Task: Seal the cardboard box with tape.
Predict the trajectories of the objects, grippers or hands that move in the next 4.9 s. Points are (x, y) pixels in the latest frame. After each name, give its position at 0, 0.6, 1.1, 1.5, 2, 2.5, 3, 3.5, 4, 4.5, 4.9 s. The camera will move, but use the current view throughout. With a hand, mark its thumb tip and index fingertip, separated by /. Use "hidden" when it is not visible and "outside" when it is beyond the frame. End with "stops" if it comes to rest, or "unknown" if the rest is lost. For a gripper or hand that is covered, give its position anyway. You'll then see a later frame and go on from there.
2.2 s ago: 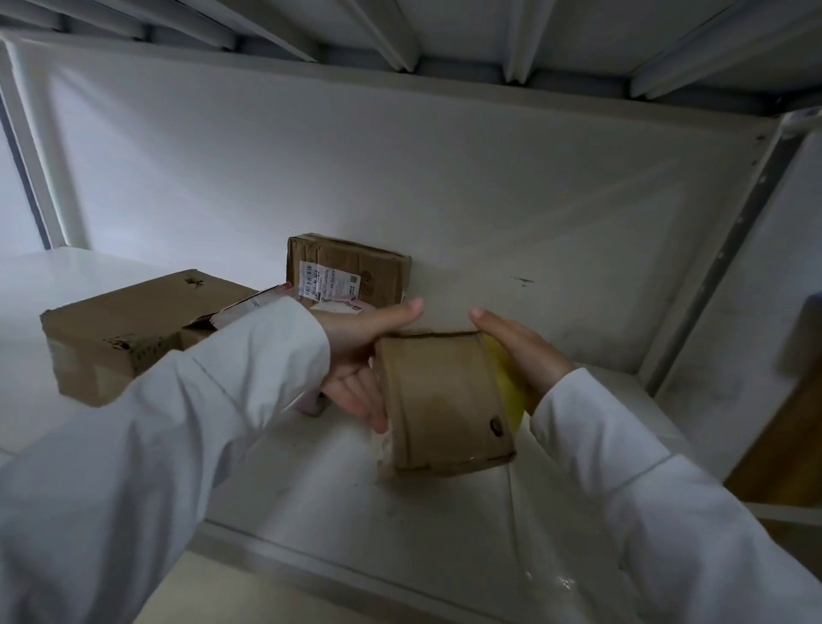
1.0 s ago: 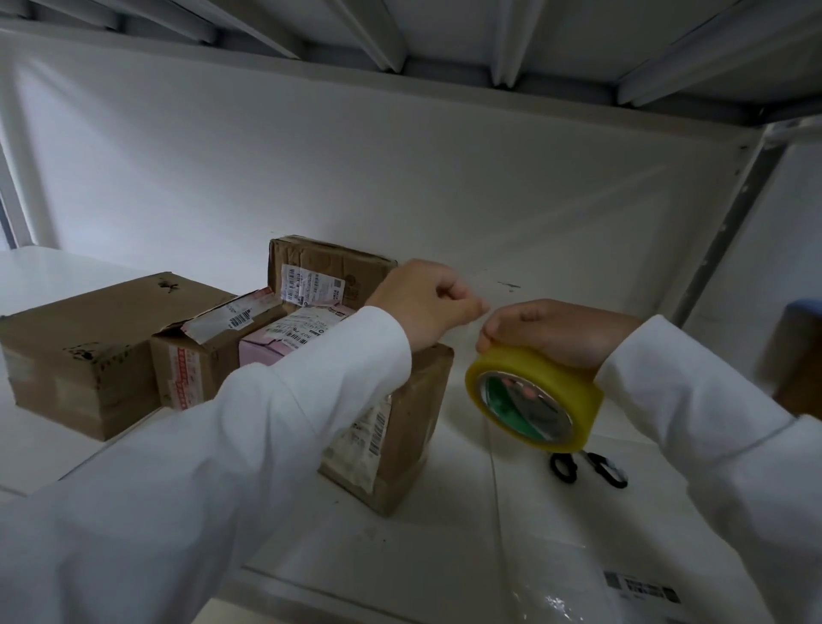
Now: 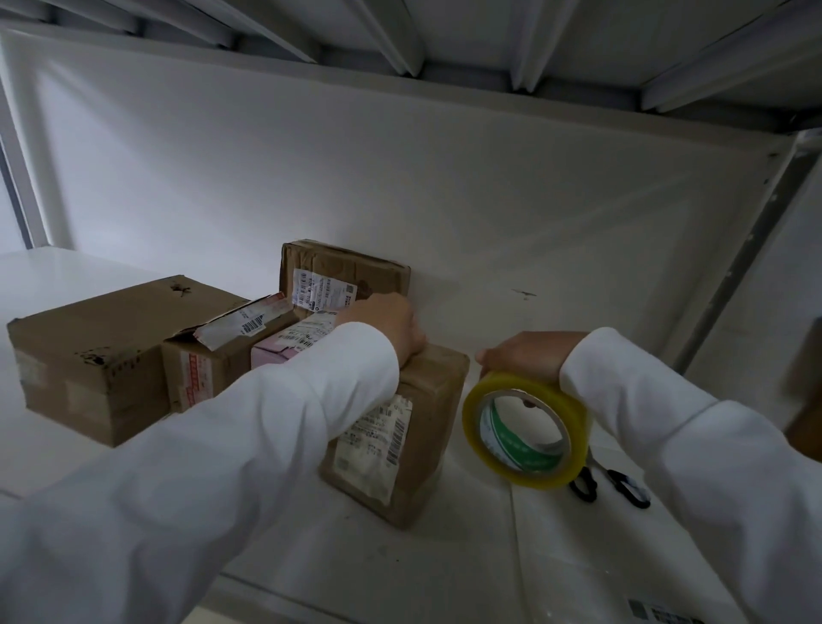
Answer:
small brown cardboard box: (398, 435) (398, 442) (403, 451) (400, 451) (402, 453) (402, 445) stops
yellowish packing tape roll: (525, 428) (507, 441) (508, 449) stops
left hand: (417, 333)/(405, 340) (449, 347)/(454, 356) (441, 342)/(422, 346) (436, 344)/(385, 334) (415, 333)/(369, 330) (412, 331)/(370, 330) stops
right hand: (470, 348)/(480, 384) (466, 359)/(461, 371) (410, 374)/(424, 346) (382, 424)/(393, 360) (388, 402)/(397, 358) (412, 355)/(426, 375) (445, 362)/(461, 387) (456, 388)/(451, 398) (466, 397)/(447, 382) (423, 371)/(419, 378) (432, 358)/(442, 379)

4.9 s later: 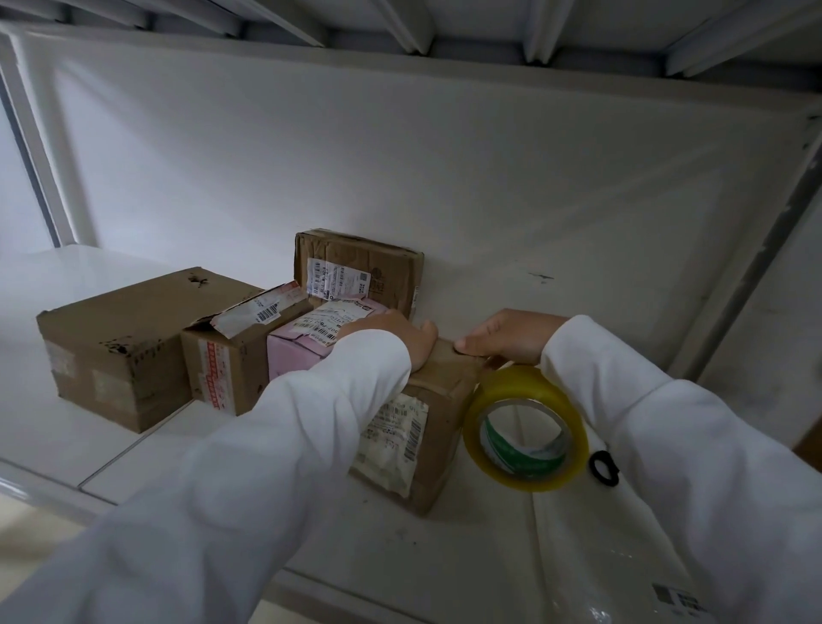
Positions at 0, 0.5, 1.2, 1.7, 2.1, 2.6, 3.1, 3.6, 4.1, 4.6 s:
small brown cardboard box: (421, 425) (419, 425) (420, 427) (414, 424) (414, 426) (387, 425) (382, 393) (384, 388) (428, 444) (429, 455)
yellowish packing tape roll: (525, 428) (525, 428) (525, 428) (524, 431) (528, 449) (487, 372) (454, 323) (456, 333) (469, 334) (456, 341)
left hand: (424, 317)/(389, 320) (410, 314)/(384, 319) (408, 314)/(384, 319) (428, 317)/(390, 329) (444, 325)/(398, 329) (401, 301)/(384, 315) (402, 268)/(399, 285) (383, 305)/(347, 293) (408, 355)/(388, 343) (460, 468)/(446, 355)
right hand: (446, 342)/(458, 364) (421, 348)/(436, 361) (429, 338)/(436, 359) (452, 343)/(474, 368) (483, 387)/(487, 406) (524, 340)/(452, 348) (451, 271)/(429, 307) (453, 281)/(432, 318) (433, 301)/(426, 318) (430, 296)/(422, 331)

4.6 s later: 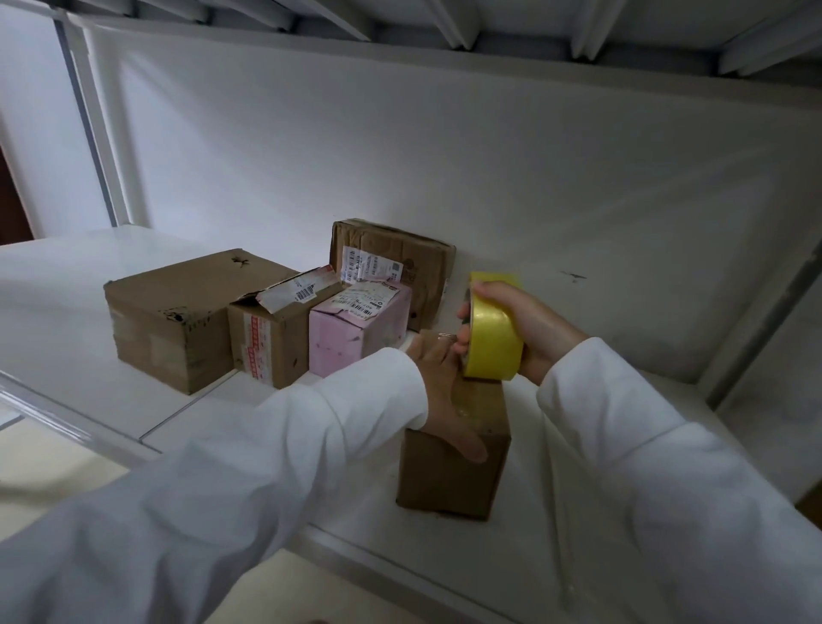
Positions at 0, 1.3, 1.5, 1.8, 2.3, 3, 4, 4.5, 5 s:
small brown cardboard box: (455, 437) (469, 421) (474, 424) (480, 429) (476, 420) (468, 412) (474, 387) (465, 395) (457, 388)
yellowish packing tape roll: (491, 327) (537, 351) (533, 350) (531, 347) (604, 454) (593, 488) (551, 294) (512, 285) (571, 380)
left hand: (484, 451)/(475, 344) (467, 343)/(450, 343) (468, 310)/(453, 317) (461, 325)/(451, 337) (465, 322)/(440, 332) (548, 385)/(538, 401) (454, 293)/(447, 317) (521, 359)/(463, 291) (512, 361)/(464, 295)
right hand: (464, 286)/(456, 319) (510, 287)/(504, 326) (500, 287)/(497, 329) (499, 282)/(497, 328) (554, 379)/(568, 420) (544, 423)/(554, 455) (554, 228)/(518, 263) (507, 225)/(482, 267) (533, 315)/(534, 363)

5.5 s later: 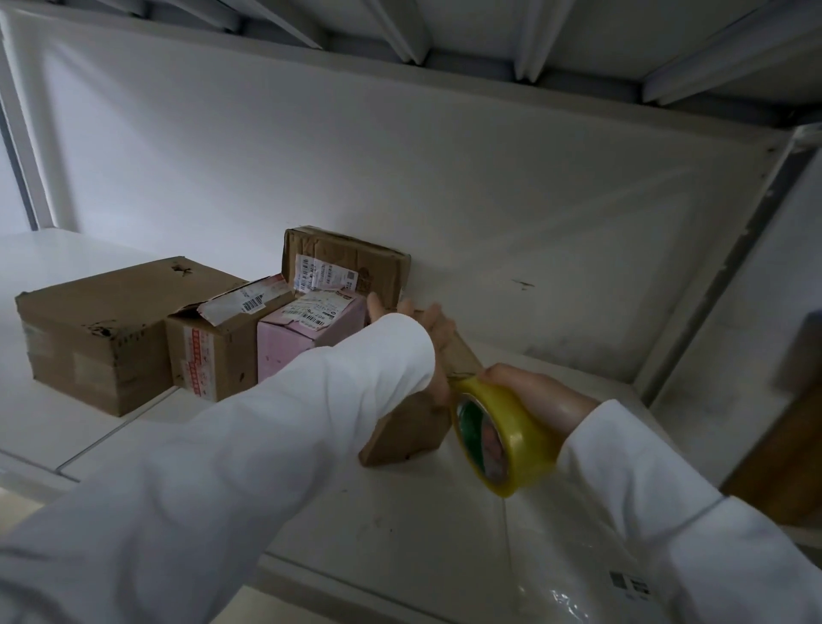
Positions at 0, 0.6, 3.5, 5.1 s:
small brown cardboard box: (417, 399) (396, 381) (471, 466) hidden
yellowish packing tape roll: (501, 435) (467, 299) (505, 372) (489, 361)
left hand: (454, 392)/(452, 319) (415, 311)/(418, 314) (498, 460)/(480, 370) unknown
right hand: (476, 377)/(476, 411) (467, 249)/(452, 282) (472, 309)/(468, 359) (465, 303)/(465, 343)

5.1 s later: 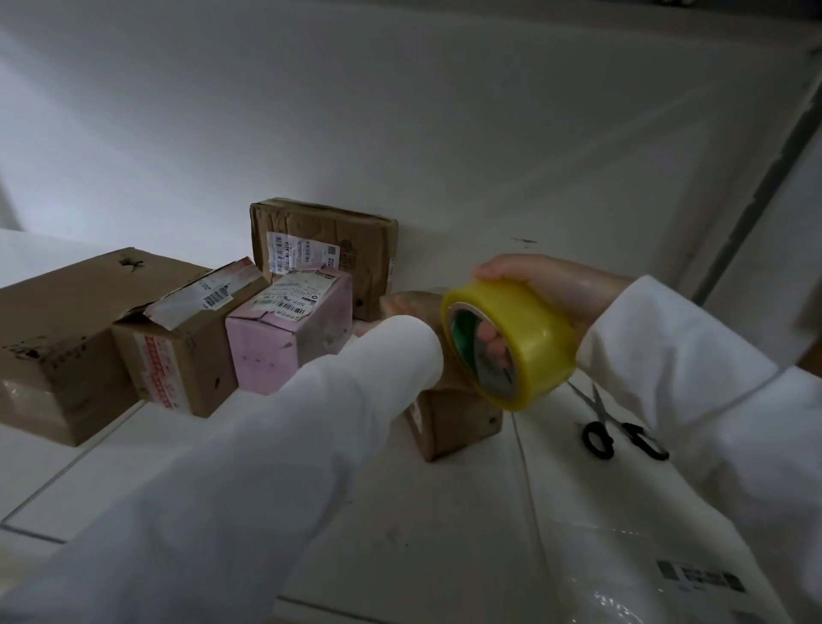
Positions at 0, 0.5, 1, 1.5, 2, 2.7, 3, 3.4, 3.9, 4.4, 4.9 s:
small brown cardboard box: hidden hidden (459, 386) (452, 390) (445, 385) (435, 380) (429, 349) (439, 363) (422, 368) (437, 358) (420, 355)
yellowish packing tape roll: (507, 344) (548, 403) (548, 434) (547, 433) (542, 433) (532, 309) (483, 255) (480, 258) (489, 314) (486, 304) (454, 267)
right hand: (471, 275)/(476, 324) (506, 340)/(520, 389) (492, 374)/(501, 425) (492, 371)/(500, 422) (491, 373)/(501, 423) (526, 268)/(484, 279) (487, 177)/(459, 225) (486, 178)/(453, 230) (435, 229)/(460, 286) (450, 215)/(463, 270) (425, 198)/(432, 254)

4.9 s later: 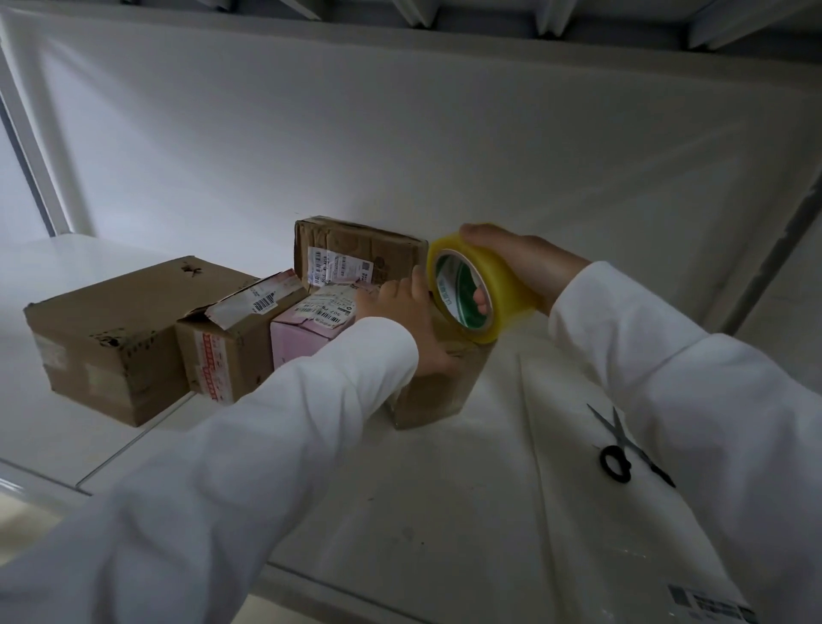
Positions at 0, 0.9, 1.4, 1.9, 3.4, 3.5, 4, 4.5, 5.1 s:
small brown cardboard box: (443, 367) (424, 362) (434, 363) (431, 363) (443, 375) (439, 372) (449, 375) (443, 361) (454, 358)
yellowish packing tape roll: (478, 287) (502, 377) (525, 326) (513, 372) (524, 313) (510, 309) (492, 298) (509, 357) (538, 437)
left hand: (468, 360)/(420, 262) (447, 350)/(433, 287) (441, 349)/(424, 293) (453, 350)/(441, 291) (450, 316)/(442, 301) (455, 313)/(429, 304) (464, 393)/(430, 264) (454, 398)/(418, 266) (460, 398)/(435, 258)
right hand: (455, 224)/(459, 274) (475, 315)/(483, 352) (470, 256)/(497, 295) (486, 315)/(501, 350) (522, 253)/(508, 285) (510, 255)/(490, 284) (469, 233)/(464, 276) (476, 296)/(480, 331) (486, 373)/(500, 408)

